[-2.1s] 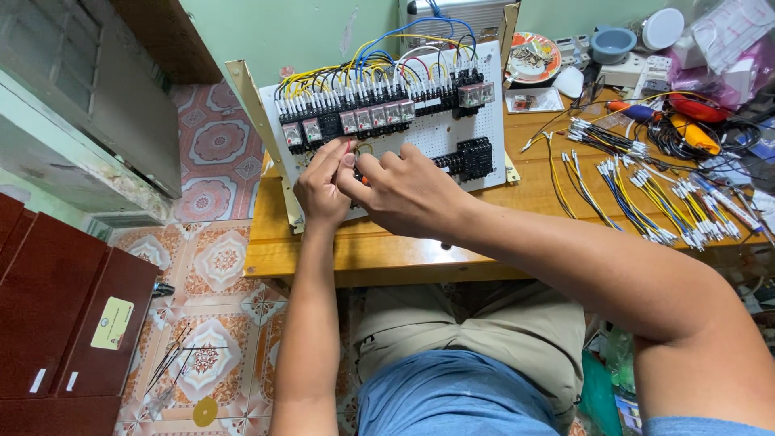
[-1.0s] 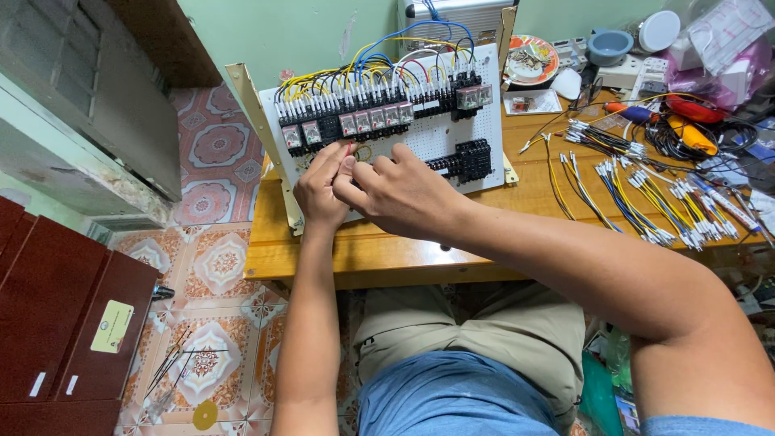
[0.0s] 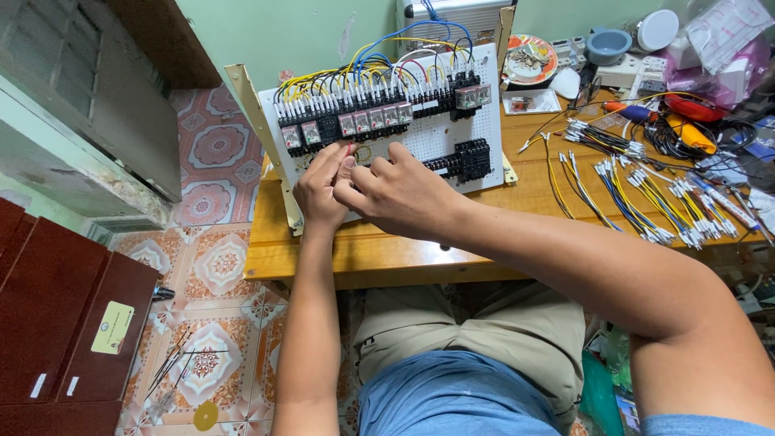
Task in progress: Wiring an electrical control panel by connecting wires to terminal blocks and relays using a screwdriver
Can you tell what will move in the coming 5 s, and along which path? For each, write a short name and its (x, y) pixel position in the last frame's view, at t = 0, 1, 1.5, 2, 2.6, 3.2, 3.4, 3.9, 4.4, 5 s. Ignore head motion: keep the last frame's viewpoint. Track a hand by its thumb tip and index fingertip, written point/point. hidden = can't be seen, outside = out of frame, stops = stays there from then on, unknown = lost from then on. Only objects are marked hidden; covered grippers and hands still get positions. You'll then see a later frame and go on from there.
orange and blue screwdriver: hidden (443, 148) (497, 181) (493, 203) (471, 208) (472, 203) (471, 204) (474, 208) stops
short yellow jumper wire: hidden (362, 152) (443, 200) (456, 217) (446, 205) stops
left hand: (351, 157)/(355, 145) (350, 157)/(356, 146) (429, 202)/(432, 197) (454, 215)/(452, 216) (441, 213)/(432, 213) (440, 211)/(433, 211) (436, 208)/(429, 209) (438, 214)/(430, 217) (436, 214)/(424, 219) (441, 212)/(429, 214)
right hand: (366, 194)/(351, 184) (464, 143)/(466, 143) (471, 197)/(462, 190) (462, 216)/(461, 215) (460, 209)/(461, 205) (464, 203)/(464, 201) (463, 202)/(463, 200) (462, 204)/(462, 204) stops

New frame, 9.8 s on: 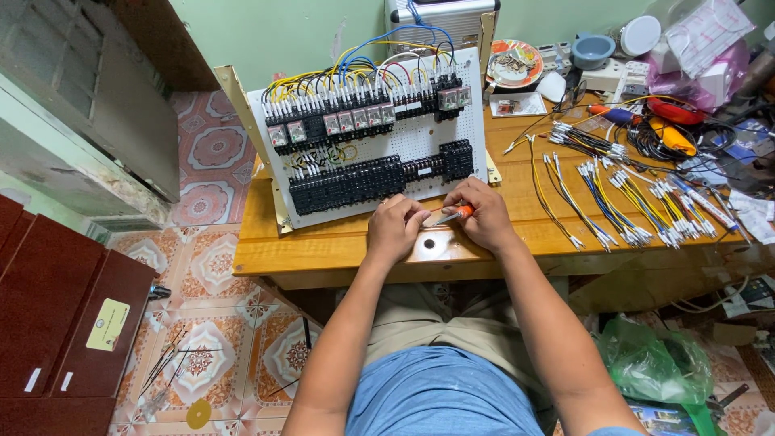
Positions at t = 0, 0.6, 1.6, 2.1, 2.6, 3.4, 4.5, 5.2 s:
orange and blue screwdriver: (463, 212) (466, 212) (628, 116) (617, 118) (621, 117) (410, 149) hidden hidden
left hand: (428, 212)/(421, 214) (426, 210)/(421, 211) (444, 224)/(432, 181) (445, 226)/(441, 191) (446, 224)/(444, 203) (307, 149)/(306, 137) (336, 170)/(329, 162) (334, 170)/(328, 174)
right hand: (442, 206)/(444, 205) (445, 204)/(446, 199) (611, 131)/(620, 139) (599, 135)/(612, 133) (611, 132)/(616, 124) (411, 158)/(414, 144) (319, 154)/(308, 152) (319, 163)/(308, 162)

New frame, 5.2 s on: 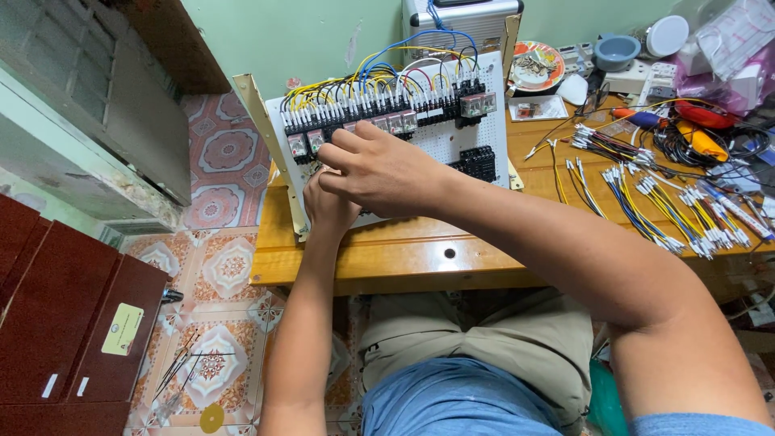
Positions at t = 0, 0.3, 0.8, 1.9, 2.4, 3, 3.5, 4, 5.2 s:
left hand: (354, 181)/(348, 186) (349, 177)/(345, 195) (354, 171)/(350, 186) (354, 174)/(348, 194) (350, 175)/(345, 196) (355, 175)/(348, 191) (363, 172)/(362, 178) (371, 166)/(359, 177) (359, 165)/(349, 173)
right hand: (345, 179)/(334, 178) (330, 175)/(338, 156) (352, 162)/(333, 147) (344, 171)/(334, 149) (345, 167)/(329, 153) (339, 166)/(350, 164) (365, 167)/(380, 166) (378, 176)/(394, 173) (373, 177)/(382, 171)

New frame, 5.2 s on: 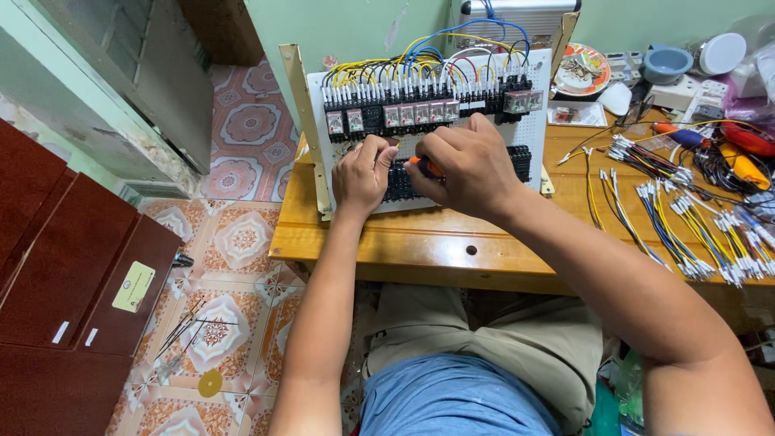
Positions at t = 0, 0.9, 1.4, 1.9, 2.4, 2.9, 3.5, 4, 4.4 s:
left hand: (395, 148)/(383, 156) (398, 150)/(385, 157) (396, 155)/(388, 158) (397, 157)/(390, 158) (391, 158)/(390, 159) (393, 155)/(396, 151) (391, 160)/(400, 147) stops
right hand: (412, 162)/(423, 156) (382, 190)/(393, 169) (388, 190)/(385, 174) (389, 187)/(394, 168) (394, 186)/(386, 175) (390, 187)/(386, 177) (391, 188)/(388, 176) (389, 198)/(384, 189) (390, 201)/(387, 202)

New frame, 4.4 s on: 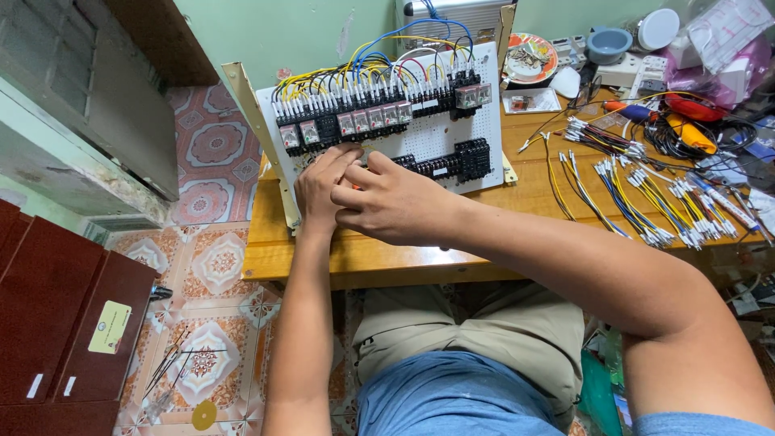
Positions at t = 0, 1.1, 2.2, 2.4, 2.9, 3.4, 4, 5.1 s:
orange and blue screwdriver: hidden hidden hidden hidden hidden hidden (382, 175) (478, 206)
short black jumper wire: hidden hidden hidden hidden hidden hidden (345, 168) (439, 218)
left hand: (359, 161)/(362, 151) (354, 163)/(360, 149) (354, 161)/(360, 148) (356, 161)/(360, 149) (355, 162)/(360, 149) (355, 161)/(361, 149) (355, 161)/(354, 157) (431, 216)/(432, 216)
right hand: (352, 210)/(350, 211) (364, 196)/(348, 184) (358, 199)/(342, 185) (362, 202)/(342, 190) (360, 196)/(346, 184) (360, 193)/(347, 185) (386, 182)/(390, 165) (449, 217)/(449, 219)

